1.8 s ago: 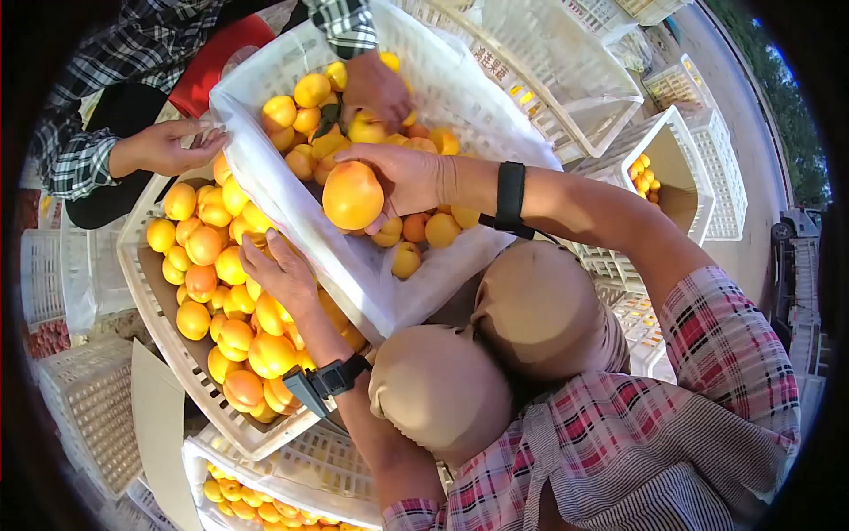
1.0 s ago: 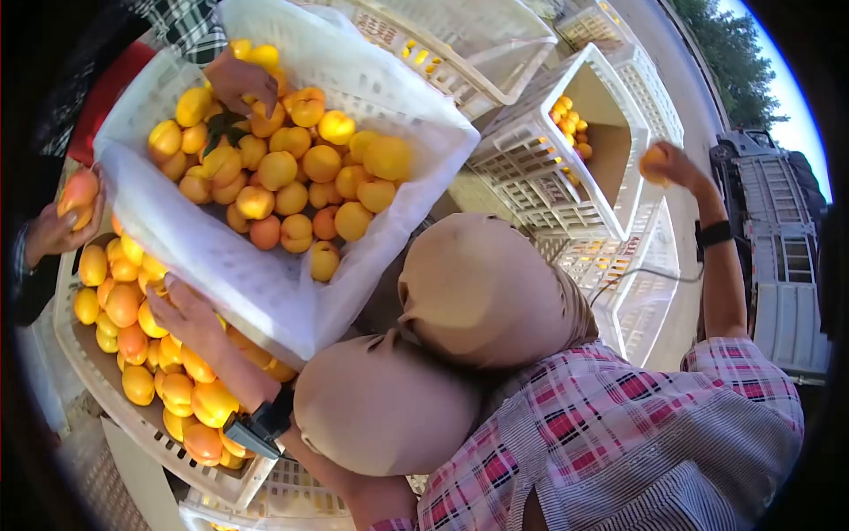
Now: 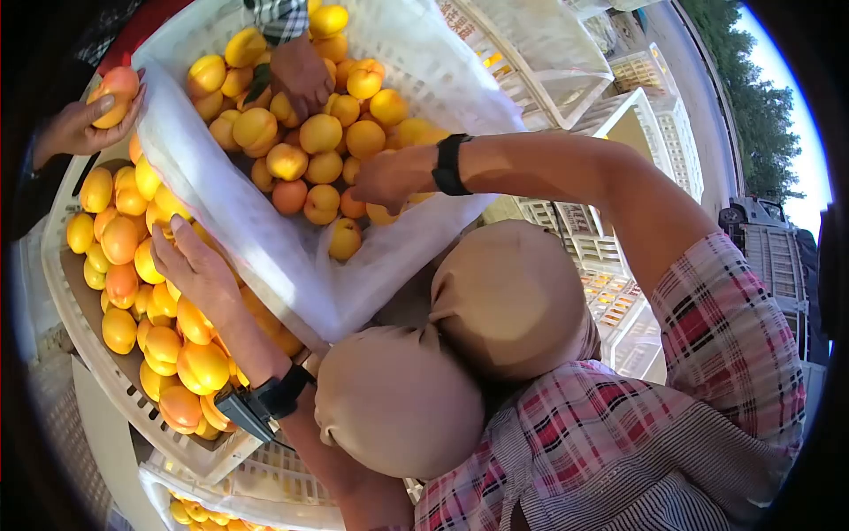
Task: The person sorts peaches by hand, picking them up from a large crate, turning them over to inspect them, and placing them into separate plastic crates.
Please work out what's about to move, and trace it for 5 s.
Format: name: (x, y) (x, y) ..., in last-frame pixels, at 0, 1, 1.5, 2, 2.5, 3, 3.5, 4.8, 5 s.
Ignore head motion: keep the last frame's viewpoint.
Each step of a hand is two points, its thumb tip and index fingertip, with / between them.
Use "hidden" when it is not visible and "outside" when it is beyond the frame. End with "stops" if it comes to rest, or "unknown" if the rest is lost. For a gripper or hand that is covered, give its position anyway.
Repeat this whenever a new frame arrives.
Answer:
large yellow peach: (419, 138) (241, 142) (212, 192) (242, 269) (121, 359) (121, 341) (118, 332) stops
yellow peach: (162, 348) (162, 348) (162, 348) (162, 348) (162, 348) (162, 348) (162, 348) (144, 326) (152, 315)
left hand: (179, 216)/(155, 223) (160, 232)/(131, 245) (216, 232)/(175, 194) (270, 310)/(192, 259) (138, 377)/(104, 364) (137, 347)/(106, 336) (98, 415)/(84, 408) (155, 328)/(115, 312) (169, 319)/(130, 297)
right hand: (396, 207)/(372, 199) (268, 109)/(241, 141) (242, 234)/(172, 154) (279, 283)/(196, 237) (279, 200)/(245, 175) (302, 175)/(267, 164) (315, 168)/(287, 157) (398, 202)/(386, 190) (399, 202)/(387, 190)

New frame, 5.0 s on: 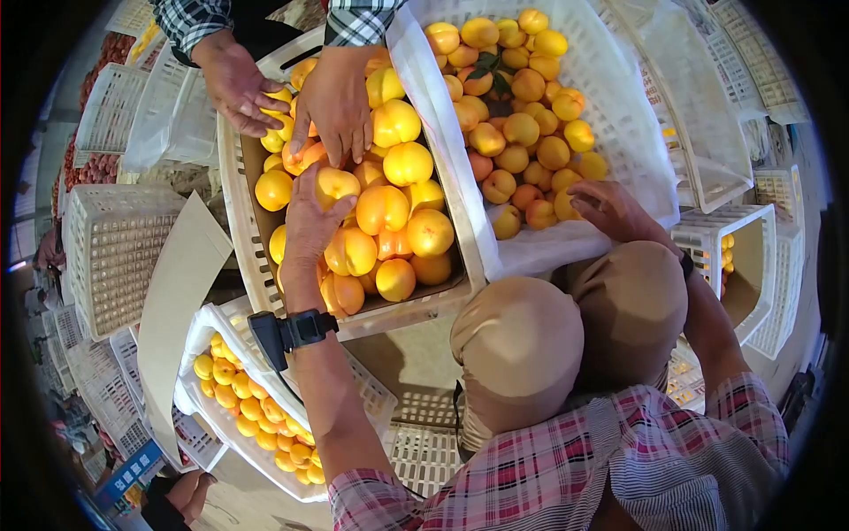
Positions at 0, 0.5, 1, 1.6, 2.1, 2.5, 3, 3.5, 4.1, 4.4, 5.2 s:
large yellow peach: hidden hidden hidden hidden (589, 201) (577, 200) (557, 152) (462, 181) (389, 180) (394, 188) (278, 207)
left hand: (351, 198)/(322, 163) (322, 172)/(316, 170) (314, 182)/(314, 186) (343, 195)/(309, 172) (326, 285)/(301, 273) (337, 280)/(311, 268) (350, 264)/(331, 246) (452, 194)/(422, 153) (353, 186)/(376, 163) (356, 190)/(386, 171) (254, 207)/(262, 199)
right hand: (581, 205)/(574, 193) (576, 208)/(574, 199) (576, 211)/(572, 200) (578, 210)/(572, 196) (587, 106)/(588, 101) (578, 218)/(574, 198) (556, 127)/(537, 161) (510, 191)/(486, 156) (526, 173)/(511, 170) (550, 188)/(542, 179) (595, 215)/(593, 207)

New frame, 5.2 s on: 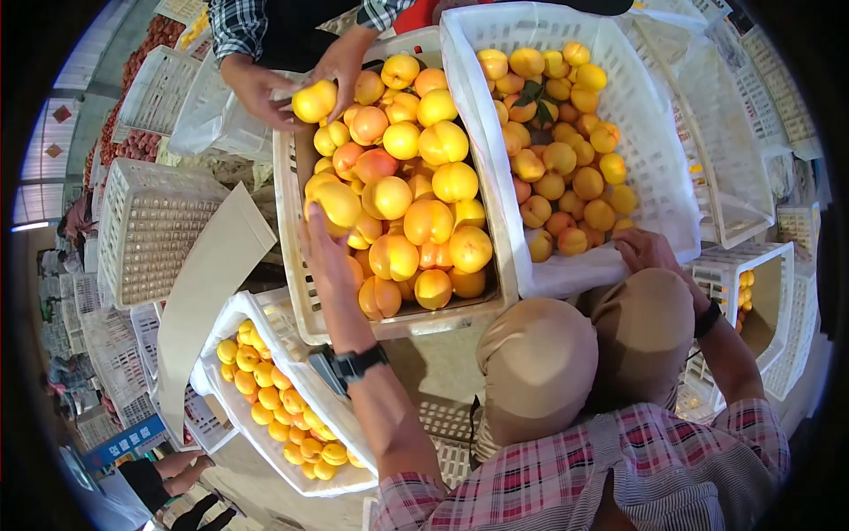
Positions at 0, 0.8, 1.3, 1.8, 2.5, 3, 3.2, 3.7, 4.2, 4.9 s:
large yellow peach: (333, 207) (340, 188) (340, 187) (341, 192) (344, 190) stops
left hand: (311, 205)/(316, 198) (337, 184)/(315, 190) (350, 182)/(320, 186) (291, 208)/(290, 205) (353, 192)/(320, 183) (349, 191)/(327, 181) (340, 211)/(316, 199) (332, 277)/(309, 270) (345, 284)/(326, 274) (339, 285)/(323, 274)
right hand: (622, 244)/(621, 237) (622, 245)/(620, 239) (622, 245)/(621, 238) (622, 245)/(621, 240) (621, 245)/(620, 237) (621, 243)/(620, 236) (635, 222)/(626, 216) unknown

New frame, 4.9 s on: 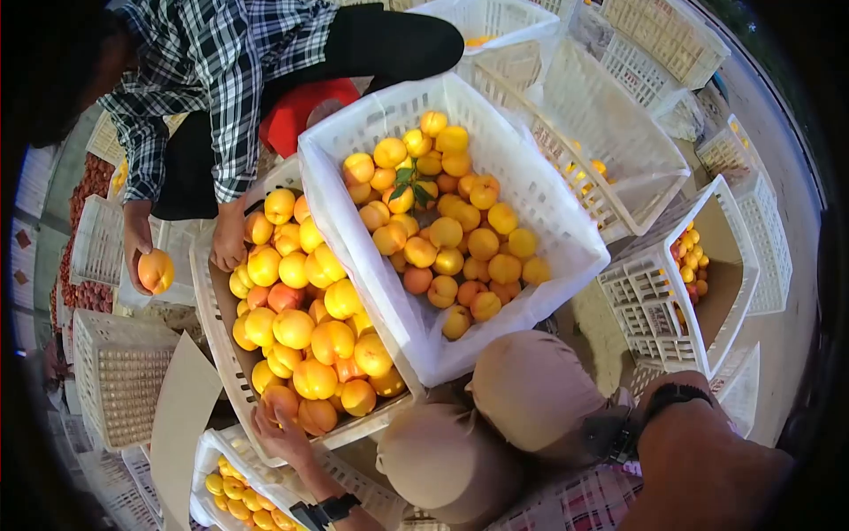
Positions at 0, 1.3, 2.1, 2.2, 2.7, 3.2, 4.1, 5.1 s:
orange-yellow peach: hidden hidden (425, 230) (413, 236) (350, 277) (340, 289) (277, 285) hidden
left hand: (278, 411)/(263, 404) (297, 290)/(289, 248) (296, 333)/(282, 316) (305, 322)/(292, 302) (366, 295)/(327, 259) (335, 299)/(327, 284) (290, 291)/(260, 278) (398, 298)/(387, 274)
right hand: outside (506, 193)/(505, 182) (427, 242)/(428, 220) (410, 229)/(412, 234) (354, 239)/(364, 295) (345, 294)/(346, 271) (406, 217)/(403, 217) (495, 232)/(497, 230)

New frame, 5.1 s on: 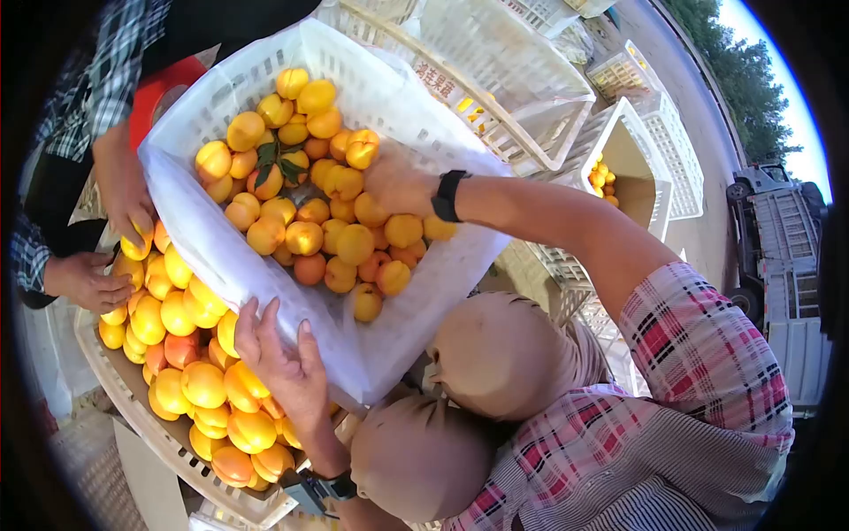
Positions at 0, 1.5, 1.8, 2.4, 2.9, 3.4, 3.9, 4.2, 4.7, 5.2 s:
blushed yellow peach: hidden (213, 330) (147, 375) (134, 375) (135, 369) (134, 346) (136, 374) stops
left hand: (298, 326)/(275, 303) (220, 336)/(206, 305) (149, 381)/(140, 372) (134, 374)/(125, 380) (146, 369)/(118, 351) (143, 354)/(119, 349) (124, 392)/(111, 382) (206, 495)/(190, 496) (233, 495)/(213, 501) (234, 492)/(213, 498)
right hand: (384, 194)/(386, 191) (251, 332)/(222, 289) (290, 303)/(265, 277) (376, 278)/(357, 260) (382, 287)/(366, 269) (386, 294)/(370, 275) (387, 278)/(370, 255) (370, 280)/(357, 256) (396, 266)/(393, 246) (393, 227)/(398, 214)

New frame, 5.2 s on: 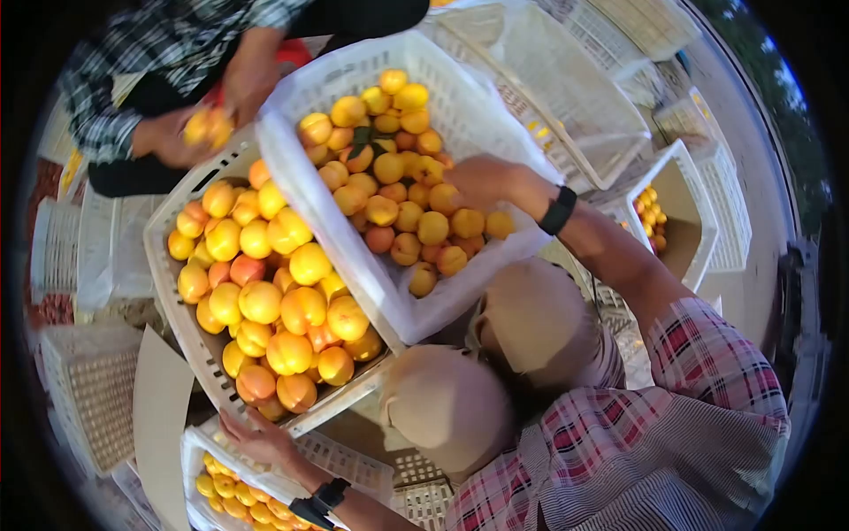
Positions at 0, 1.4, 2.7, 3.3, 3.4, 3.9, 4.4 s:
right hand: (464, 206)/(470, 198) (454, 221)/(462, 210) (451, 224)/(454, 213) stops

